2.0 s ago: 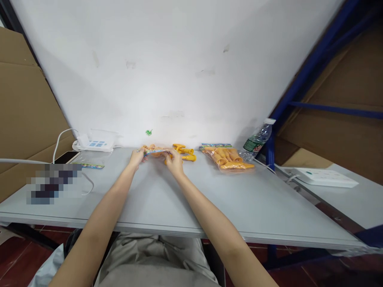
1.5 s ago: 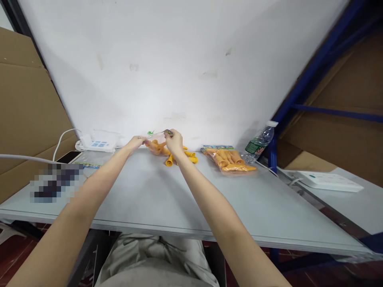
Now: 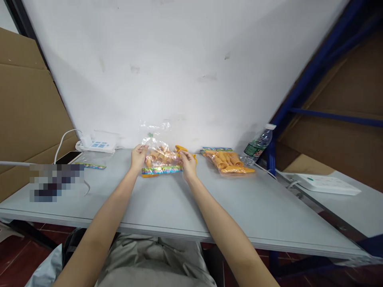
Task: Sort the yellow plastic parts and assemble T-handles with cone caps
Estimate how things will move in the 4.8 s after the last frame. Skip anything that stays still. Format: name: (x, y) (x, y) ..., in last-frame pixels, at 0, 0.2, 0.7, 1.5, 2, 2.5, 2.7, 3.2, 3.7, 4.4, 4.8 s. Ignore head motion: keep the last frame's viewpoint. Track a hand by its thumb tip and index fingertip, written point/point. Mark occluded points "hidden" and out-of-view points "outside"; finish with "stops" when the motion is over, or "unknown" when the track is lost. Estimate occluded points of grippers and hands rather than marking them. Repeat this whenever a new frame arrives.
clear plastic bag with colorful header: (160, 151) (163, 163) (165, 165) (159, 160) (160, 158) (174, 150) (172, 149) (160, 129) (106, 132) (101, 147) (98, 155)
left hand: (149, 145)/(147, 149) (154, 152)/(151, 159) (149, 151)/(146, 161) (145, 153)/(141, 146) (146, 155)/(144, 142) (160, 171)/(169, 154) (159, 170)/(172, 158) (147, 148)/(158, 141) (102, 149)/(107, 144) unknown
right hand: (180, 151)/(179, 153) (177, 153)/(177, 156) (183, 150)/(180, 154) (174, 154)/(173, 157) (174, 155)/(173, 158) (187, 151)/(185, 153) (184, 152)/(182, 151) (178, 152)/(177, 147) (171, 157)/(169, 157) (168, 160)/(167, 162) (165, 164)/(165, 165)

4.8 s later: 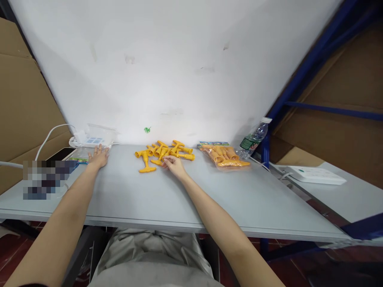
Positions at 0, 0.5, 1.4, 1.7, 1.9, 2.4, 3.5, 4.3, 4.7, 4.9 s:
clear plastic bag with colorful header: (223, 154) (223, 154) (223, 154) (225, 154) (225, 154) (217, 153) (157, 148) (162, 144) (165, 133) (166, 131)
left hand: (108, 155)/(108, 148) (153, 174)/(150, 157) (150, 158)/(146, 150) (149, 158)/(146, 151) (147, 155)/(146, 151) (144, 155)/(148, 152) (147, 142)/(148, 145) (149, 137)/(153, 140) (155, 123)/(156, 122) (154, 121)/(157, 118)
right hand: (162, 159)/(162, 160) (162, 164)/(157, 163) (214, 155)/(209, 155) (220, 155)/(210, 155) (221, 157)/(210, 154) (199, 146)/(192, 149) (165, 151)/(165, 142) (172, 135)/(172, 135) (178, 115)/(178, 119) (178, 107)/(177, 109)

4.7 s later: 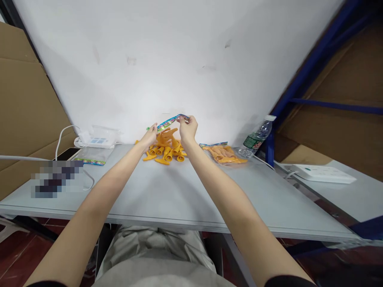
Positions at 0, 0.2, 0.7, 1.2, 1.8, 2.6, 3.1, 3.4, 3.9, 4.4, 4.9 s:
clear plastic bag with colorful header: (168, 132) (168, 130) (168, 125) (166, 145) (162, 149) (164, 145) (162, 148) (161, 148) (157, 151) (156, 152) (164, 143)
left hand: (157, 123)/(159, 122) (157, 121)/(159, 118) (150, 125)/(150, 123) (155, 145)/(155, 145) (148, 143)/(147, 145) (151, 150)/(149, 135) (151, 145)/(146, 134) (148, 142)/(142, 134) (143, 143)/(134, 136) (140, 143)/(131, 138) (149, 143)/(148, 146)
right hand: (180, 114)/(181, 118) (180, 106)/(179, 109) (197, 126)/(183, 138) (181, 144)/(182, 142) (176, 148)/(177, 151) (179, 149)/(181, 138) (174, 151)/(173, 143) (173, 151)/(172, 144) (171, 153)/(169, 145) (171, 153)/(168, 146) (177, 147)/(178, 138)

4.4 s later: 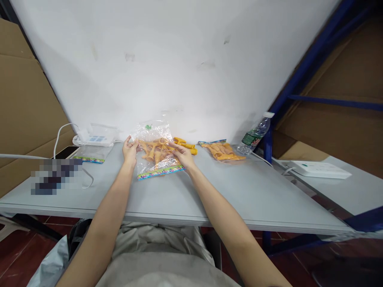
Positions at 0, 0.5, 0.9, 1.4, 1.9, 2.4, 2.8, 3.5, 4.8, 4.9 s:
clear plastic bag with colorful header: (155, 149) (163, 140) (145, 134) (140, 133) (141, 132) (142, 133) (148, 135) (161, 144) (173, 133) (169, 133)
yellow plastic T-handle: (156, 171) (156, 171) (156, 171) (152, 171) (159, 161) hidden hidden hidden hidden hidden
left hand: (139, 140)/(130, 135) (147, 140)/(147, 143) (131, 138)/(133, 138) (128, 140)/(130, 140) (129, 138)/(130, 139) (129, 138)/(130, 139) (132, 139)/(133, 139) (147, 141)/(148, 143) (154, 148)/(166, 137) (150, 145)/(161, 133)
right hand: (170, 150)/(167, 143) (176, 144)/(177, 135) (172, 147)/(170, 142) (149, 176)/(150, 166) (158, 165)/(157, 161) (171, 148)/(168, 146) (175, 150)/(173, 150) (175, 146)/(178, 143) (185, 139)/(184, 138) (184, 139)/(183, 138)

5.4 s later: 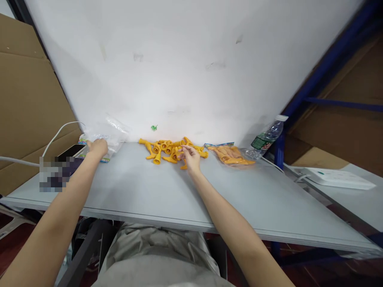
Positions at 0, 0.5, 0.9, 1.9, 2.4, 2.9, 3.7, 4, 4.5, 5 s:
clear plastic bag with colorful header: (108, 139) (103, 145) (101, 147) stops
clear plastic bag with colorful header: (230, 155) (230, 155) (230, 155) (230, 155) (230, 155) (232, 154) (230, 156) (235, 147) (177, 141) (166, 146)
left hand: (105, 147)/(107, 147) (118, 152)/(110, 148) (115, 155)/(110, 148) (147, 140)/(147, 137) (149, 149)/(151, 147) (149, 151)/(150, 149) (167, 157)/(169, 153) (186, 165)/(187, 163) (155, 133)/(166, 135) (157, 142)/(157, 139)
right hand: (182, 146)/(182, 146) (174, 153)/(175, 153) (172, 160)/(172, 154) (182, 149)/(182, 149) (218, 153)/(217, 153) (227, 161)/(220, 155) (225, 149)/(216, 148) (228, 138)/(216, 141) (201, 126)/(197, 132) (178, 149)/(174, 139)

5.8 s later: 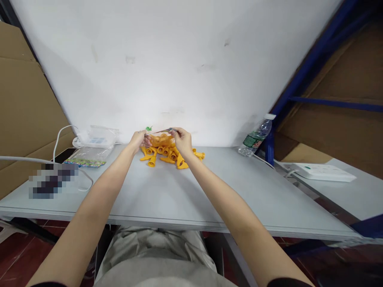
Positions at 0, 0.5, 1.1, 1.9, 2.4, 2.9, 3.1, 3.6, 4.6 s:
clear plastic bag with colorful header: (160, 140) (162, 129) (169, 128) (164, 151) (159, 154) (158, 157) (160, 156) (161, 156) (161, 159)
left hand: (148, 132)/(151, 136) (145, 105)/(150, 110) (151, 125)/(156, 126) (147, 148)/(145, 154) (144, 145)/(142, 150) (141, 146)/(138, 144) (148, 150)/(144, 140) (151, 154)/(145, 139) (148, 150)/(145, 142)
right hand: (171, 129)/(168, 130) (179, 107)/(176, 106) (192, 117)/(183, 122) unknown

